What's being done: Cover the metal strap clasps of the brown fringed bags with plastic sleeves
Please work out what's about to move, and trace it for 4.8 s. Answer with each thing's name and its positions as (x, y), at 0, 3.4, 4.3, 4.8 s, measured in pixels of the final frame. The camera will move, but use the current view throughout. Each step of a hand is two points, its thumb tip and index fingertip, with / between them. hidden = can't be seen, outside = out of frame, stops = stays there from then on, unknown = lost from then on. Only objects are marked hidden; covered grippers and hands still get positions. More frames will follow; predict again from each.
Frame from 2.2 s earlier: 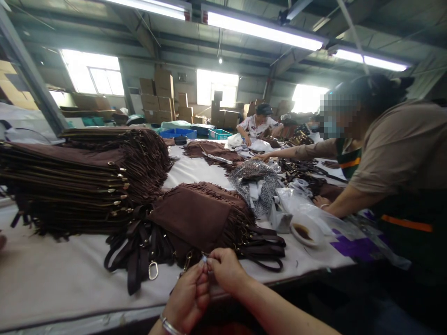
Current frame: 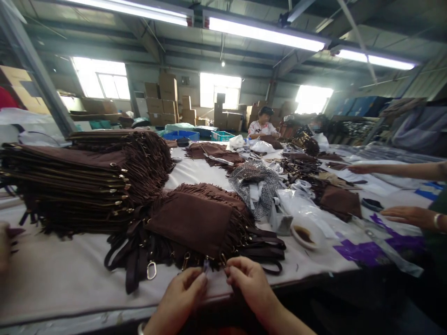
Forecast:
brown fringed bag with wrist strap: (192, 223) hidden (186, 214) (185, 214)
long clear plastic sleeve: hidden (242, 252) (228, 267) (225, 286)
small plastic zipper-pull wrap: (207, 266) (200, 251) (200, 251) hidden
right hand: (227, 267)/(225, 265) (251, 255)/(244, 248) (233, 244)/(232, 252) (235, 294)/(234, 296)

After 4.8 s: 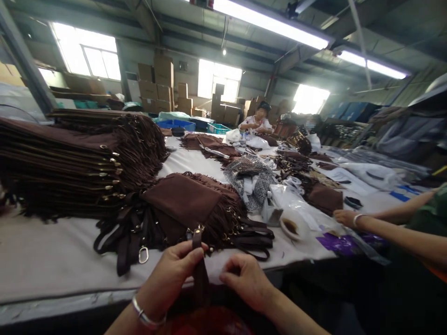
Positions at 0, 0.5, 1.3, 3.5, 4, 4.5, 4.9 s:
brown fringed bag with wrist strap: (180, 201) (185, 201) (188, 201) hidden hidden (195, 199) (184, 199)
long clear plastic sleeve: (216, 270) (223, 280) (234, 280) hidden hidden (244, 260) (229, 262)
left hand: (205, 251)/(207, 249) (213, 248)/(211, 243) (224, 272)/(223, 271) unknown
right hand: (225, 277)/(224, 278) (225, 279)/(226, 281) (237, 285)/(236, 285) (274, 286)/(278, 273) (258, 297)/(253, 292) (262, 245)/(260, 239) (238, 261)/(239, 276)

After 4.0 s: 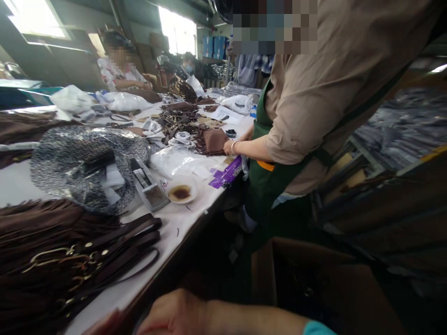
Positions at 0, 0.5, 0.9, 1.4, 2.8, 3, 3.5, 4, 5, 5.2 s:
right hand: outside (68, 326)/(83, 299) outside outside outside outside outside outside outside outside

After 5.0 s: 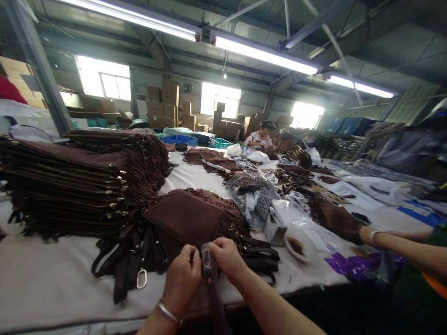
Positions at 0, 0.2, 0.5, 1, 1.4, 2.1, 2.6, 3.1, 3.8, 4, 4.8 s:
long clear plastic sleeve: (211, 282) (217, 285) (222, 283) (224, 281) (224, 284) (214, 289) (220, 297) (218, 301) (192, 259) (191, 261) (181, 265)
left hand: (199, 253)/(200, 259) (207, 257)/(209, 266) (215, 258)/(215, 264) (217, 260)/(218, 267) (213, 251)/(215, 265) (203, 254)/(210, 256) (214, 259)/(215, 265) (208, 249)/(208, 254) (201, 266)/(200, 281) (197, 268)/(199, 283) (190, 270)/(192, 285)
right hand: (208, 244)/(209, 252) (206, 240)/(208, 248) (219, 257)/(217, 259) (223, 276)/(224, 293) (223, 288)/(223, 299) (216, 306)/(214, 301) (216, 304)/(219, 307) outside (194, 261)/(199, 260) (193, 254)/(197, 260) (192, 281)/(182, 279)

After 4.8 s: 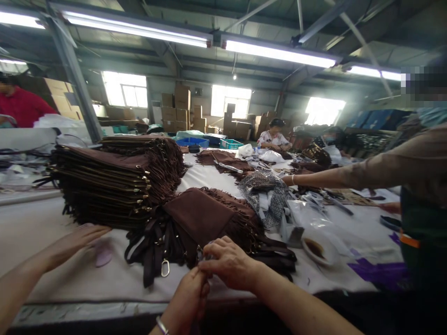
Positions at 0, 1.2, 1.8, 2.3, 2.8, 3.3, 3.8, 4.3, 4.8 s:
long clear plastic sleeve: (200, 256) hidden hidden (210, 263) (207, 267) (207, 267) (209, 275) (207, 295) (214, 294)

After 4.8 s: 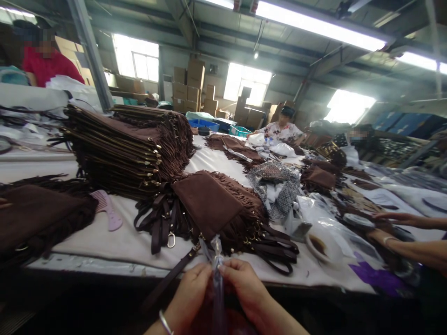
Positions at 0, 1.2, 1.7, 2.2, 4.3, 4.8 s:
brown fringed bag with wrist strap: (206, 203) (209, 201) (209, 200) (212, 202) (261, 218) hidden
long clear plastic sleeve: (217, 270) (216, 256) (218, 248) (220, 250) hidden hidden
left hand: (214, 264)/(218, 277) (216, 252)/(213, 264) (219, 262)/(220, 269) (221, 277)/(226, 268) (249, 212)/(246, 210) unknown

